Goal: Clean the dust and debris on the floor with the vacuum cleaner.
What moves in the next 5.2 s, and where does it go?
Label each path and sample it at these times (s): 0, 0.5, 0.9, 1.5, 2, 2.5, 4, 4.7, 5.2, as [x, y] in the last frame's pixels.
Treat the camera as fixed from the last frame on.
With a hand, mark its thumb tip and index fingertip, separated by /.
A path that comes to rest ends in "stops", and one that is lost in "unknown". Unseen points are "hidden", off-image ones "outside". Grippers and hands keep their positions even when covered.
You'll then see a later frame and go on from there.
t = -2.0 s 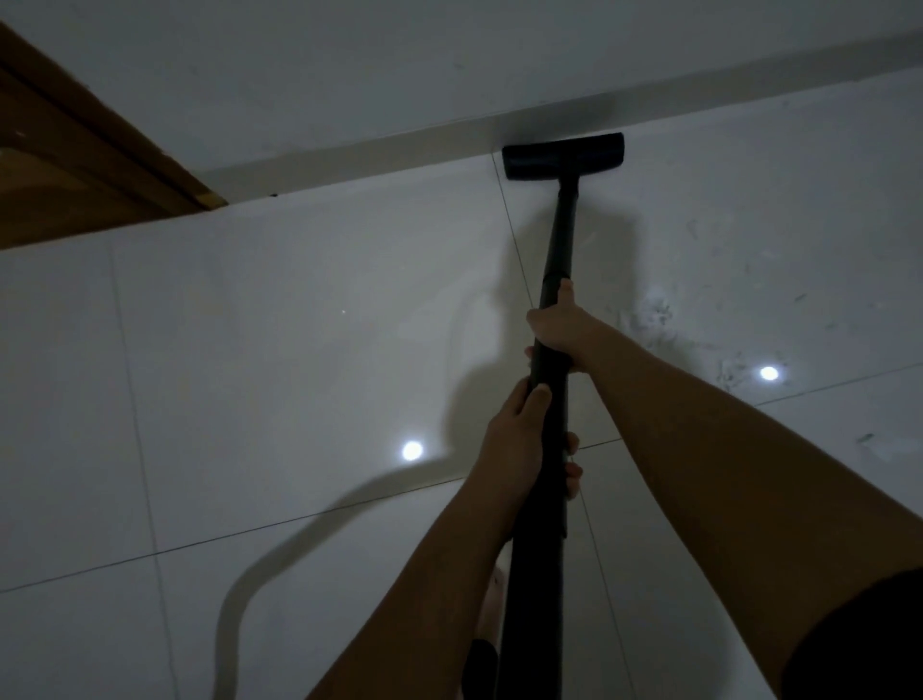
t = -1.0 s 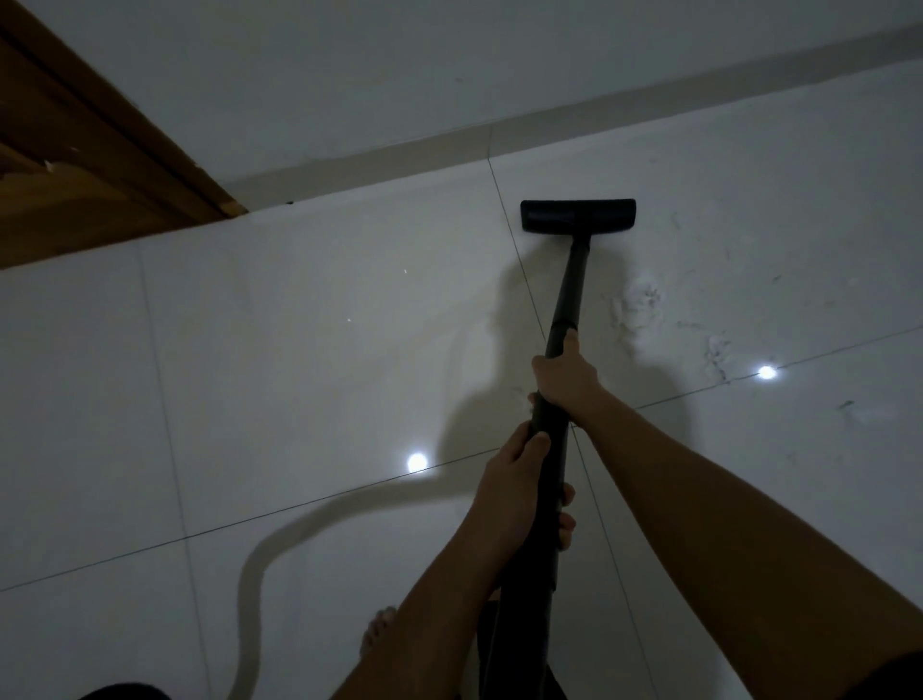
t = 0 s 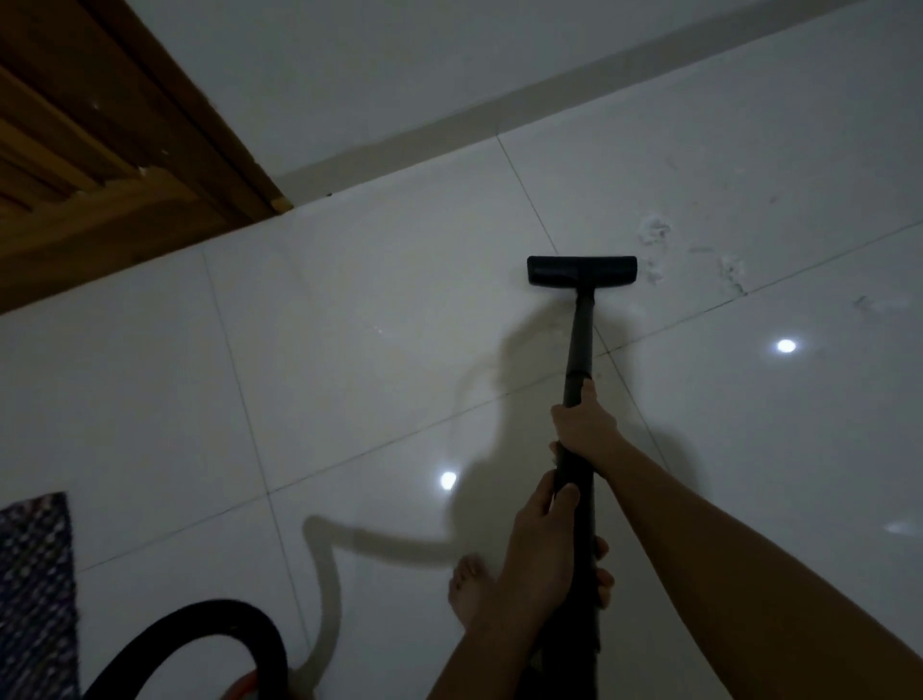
black vacuum wand with hose and floor nozzle: [575, 450] [617, 515] [599, 561] outside outside [686, 601] [753, 254] [733, 152] [722, 208]
left hand: [573, 481]/[584, 462] [629, 559]/[636, 544] [610, 623]/[624, 609] outside outside [718, 673]/[724, 654] [778, 249]/[778, 253] [751, 136]/[748, 147] [744, 195]/[748, 202]
right hand: [555, 407]/[585, 372] [592, 464]/[615, 425] [577, 501]/[599, 461] [526, 628]/[563, 577] [572, 629]/[607, 582] [656, 540]/[672, 497] [718, 240]/[740, 217] [704, 145]/[719, 124] [693, 200]/[717, 179]

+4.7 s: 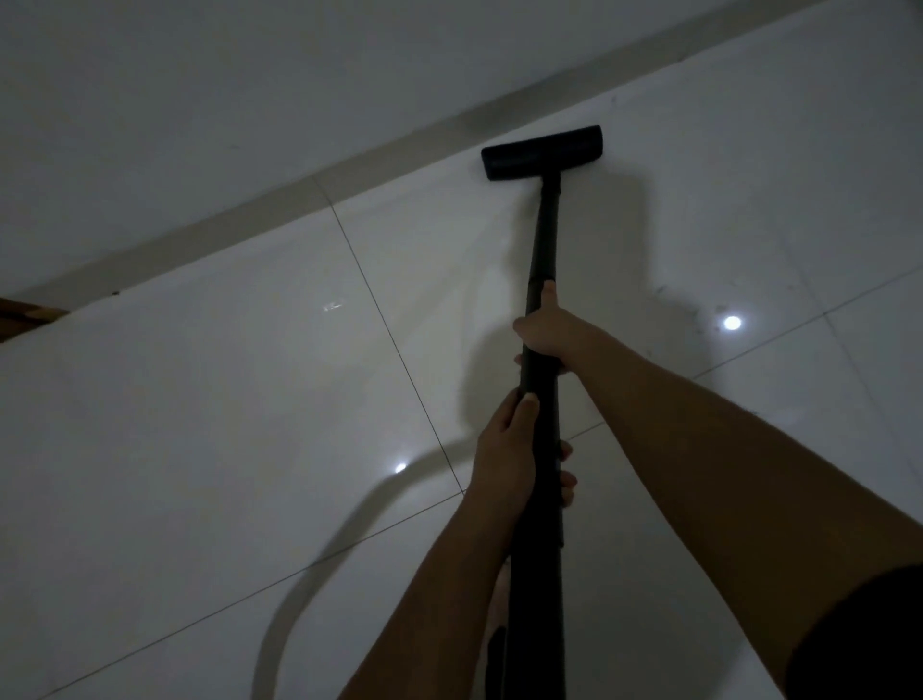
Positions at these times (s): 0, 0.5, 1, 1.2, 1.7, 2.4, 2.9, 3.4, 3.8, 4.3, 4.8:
black vacuum wand with hose and floor nozzle: [541, 364] [504, 483] [383, 630] [398, 586] [519, 421] [743, 437] [799, 447] [814, 411] [835, 377] [820, 396] [736, 485]
left hand: [534, 394]/[546, 384] [488, 547]/[510, 526] outside/[368, 696] [360, 666]/[384, 640] [513, 462]/[536, 464] [770, 468]/[769, 454] [836, 477]/[827, 466] [843, 429]/[832, 422] [857, 390]/[853, 398] [844, 414]/[839, 419] [773, 528]/[765, 505]
right hand: [517, 330]/[549, 283] [489, 433]/[532, 383] [386, 553]/[441, 495] [396, 516]/[446, 459] [503, 375]/[534, 332] [722, 385]/[765, 360] [781, 396]/[813, 379] [803, 372]/[830, 360] [826, 345]/[843, 336] [815, 365]/[830, 354] [738, 434]/[762, 416]

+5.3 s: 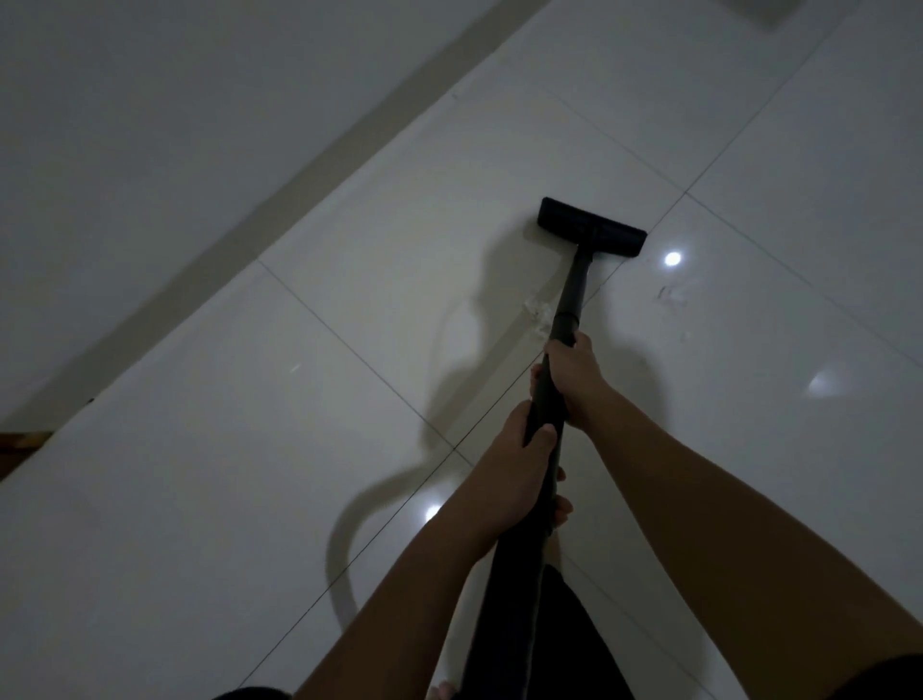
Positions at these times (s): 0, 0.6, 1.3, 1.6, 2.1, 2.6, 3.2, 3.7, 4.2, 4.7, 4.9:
black vacuum wand with hose and floor nozzle: [549, 395] [491, 548] outside outside [667, 650] [710, 486] [716, 411] [645, 533] [524, 648] [483, 600] [476, 595]
left hand: [555, 419]/[558, 395] [478, 631]/[490, 585] outside outside outside/[704, 694] [751, 532]/[740, 493] [740, 448]/[732, 426] [662, 603]/[647, 551] outside [466, 685]/[467, 627] outside/[466, 609]
right hand: [549, 349]/[566, 328] [493, 479]/[508, 453] [474, 619]/[490, 577] [523, 640]/[531, 603] [644, 561]/[648, 530] [687, 425]/[694, 405] [698, 366]/[712, 351] [632, 462]/[641, 442] [519, 554]/[535, 523] [486, 520]/[513, 493] [480, 513]/[502, 488]

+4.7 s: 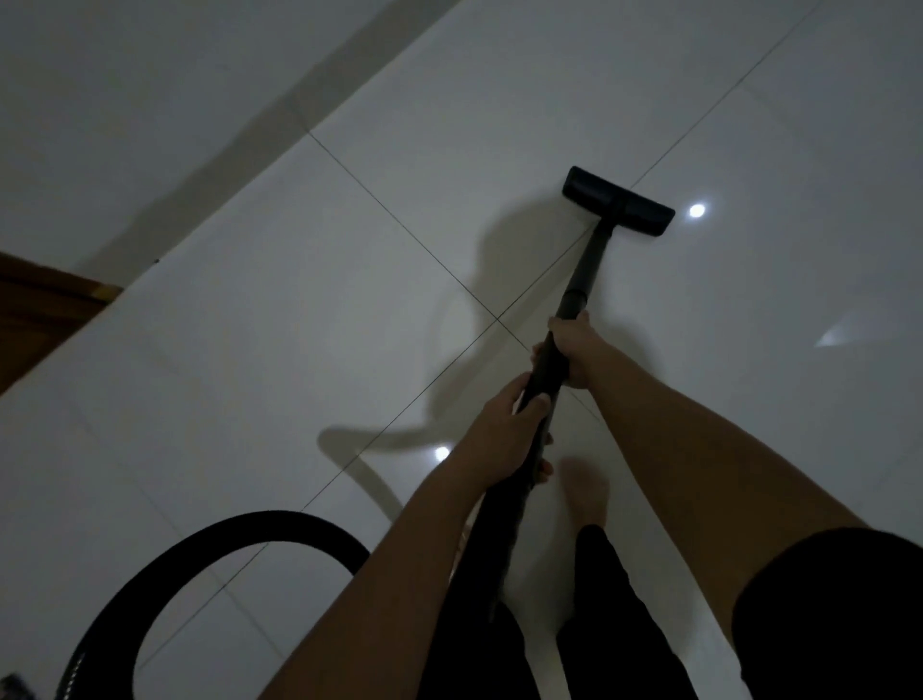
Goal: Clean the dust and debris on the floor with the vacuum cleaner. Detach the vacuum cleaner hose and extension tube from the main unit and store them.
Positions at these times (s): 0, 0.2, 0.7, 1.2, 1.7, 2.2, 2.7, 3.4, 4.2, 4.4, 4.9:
black vacuum wand with hose and floor nozzle: [549, 371] [544, 366] [438, 321] [385, 344] [325, 487] outside outside outside [241, 689] stops
left hand: [550, 394]/[544, 370] [563, 408]/[542, 360] [423, 336]/[417, 334] [383, 374]/[313, 357] [268, 508]/[152, 588] outside outside outside outside outside outside
right hand: [548, 321]/[570, 310] [544, 313]/[560, 304] [462, 345]/[444, 303] [427, 342]/[402, 309] [357, 480]/[331, 448] outside outside [241, 663]/[218, 672] [226, 636]/[178, 611] outside/[176, 640] [252, 690]/[169, 697]

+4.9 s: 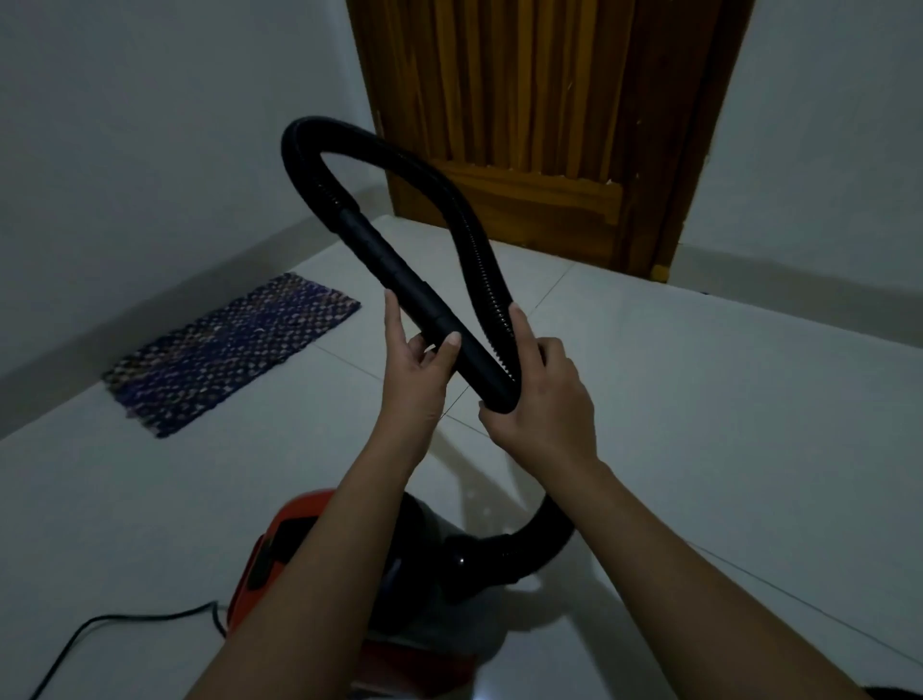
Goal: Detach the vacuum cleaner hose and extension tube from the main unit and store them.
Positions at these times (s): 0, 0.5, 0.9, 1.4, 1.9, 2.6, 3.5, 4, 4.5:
black vacuum wand with hose and floor nozzle: [493, 385] [449, 391] [435, 393] [408, 391] [407, 385] [409, 382] [391, 383] [383, 395] [388, 398]
left hand: [458, 337]/[396, 286] [404, 358]/[295, 313] [394, 363]/[277, 317] [368, 363]/[256, 321] [255, 550]/[250, 527] [261, 548]/[249, 540] [257, 570]/[250, 546] [254, 573]/[247, 550] [254, 578]/[254, 551]
right hand: [480, 401]/[516, 300] [441, 415]/[451, 315] [420, 409]/[449, 317] [397, 406]/[429, 328] [395, 403]/[426, 328] [398, 402]/[427, 323] [379, 401]/[412, 327] [373, 417]/[395, 335] [369, 424]/[398, 335]

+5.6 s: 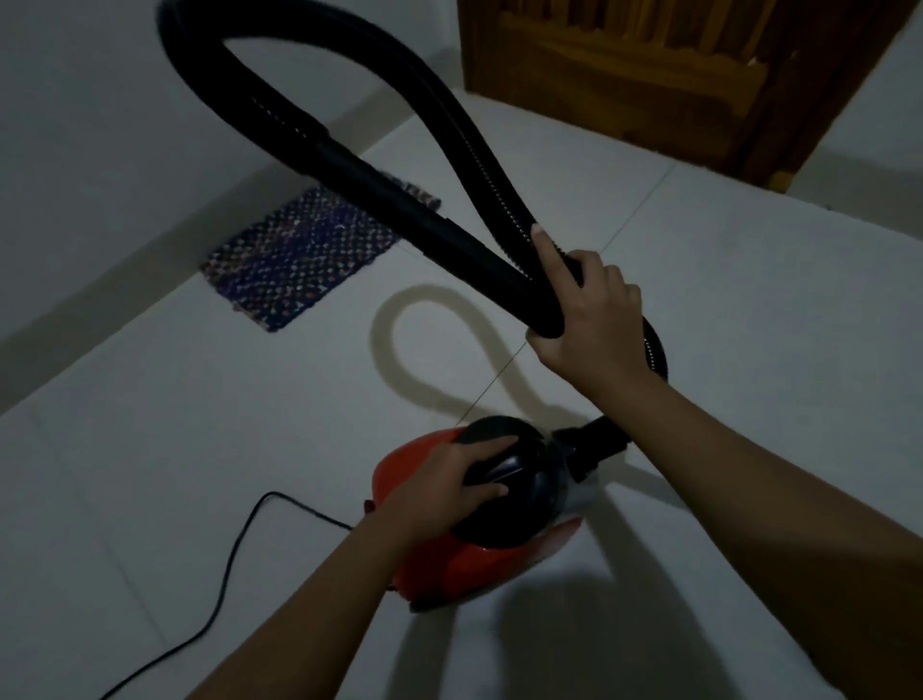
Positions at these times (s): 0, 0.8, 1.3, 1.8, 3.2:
black vacuum wand with hose and floor nozzle: [529, 303] outside outside outside outside
red and black vacuum canister: [473, 508] [122, 161] [173, 103] [225, 164] [274, 205]
left hand: [504, 482]/[518, 425] [102, 16]/outside [139, 8]/outside [196, 98]/[183, 82] [244, 142]/[241, 130]
right hand: [531, 333]/[537, 233] outside outside outside [225, 8]/outside

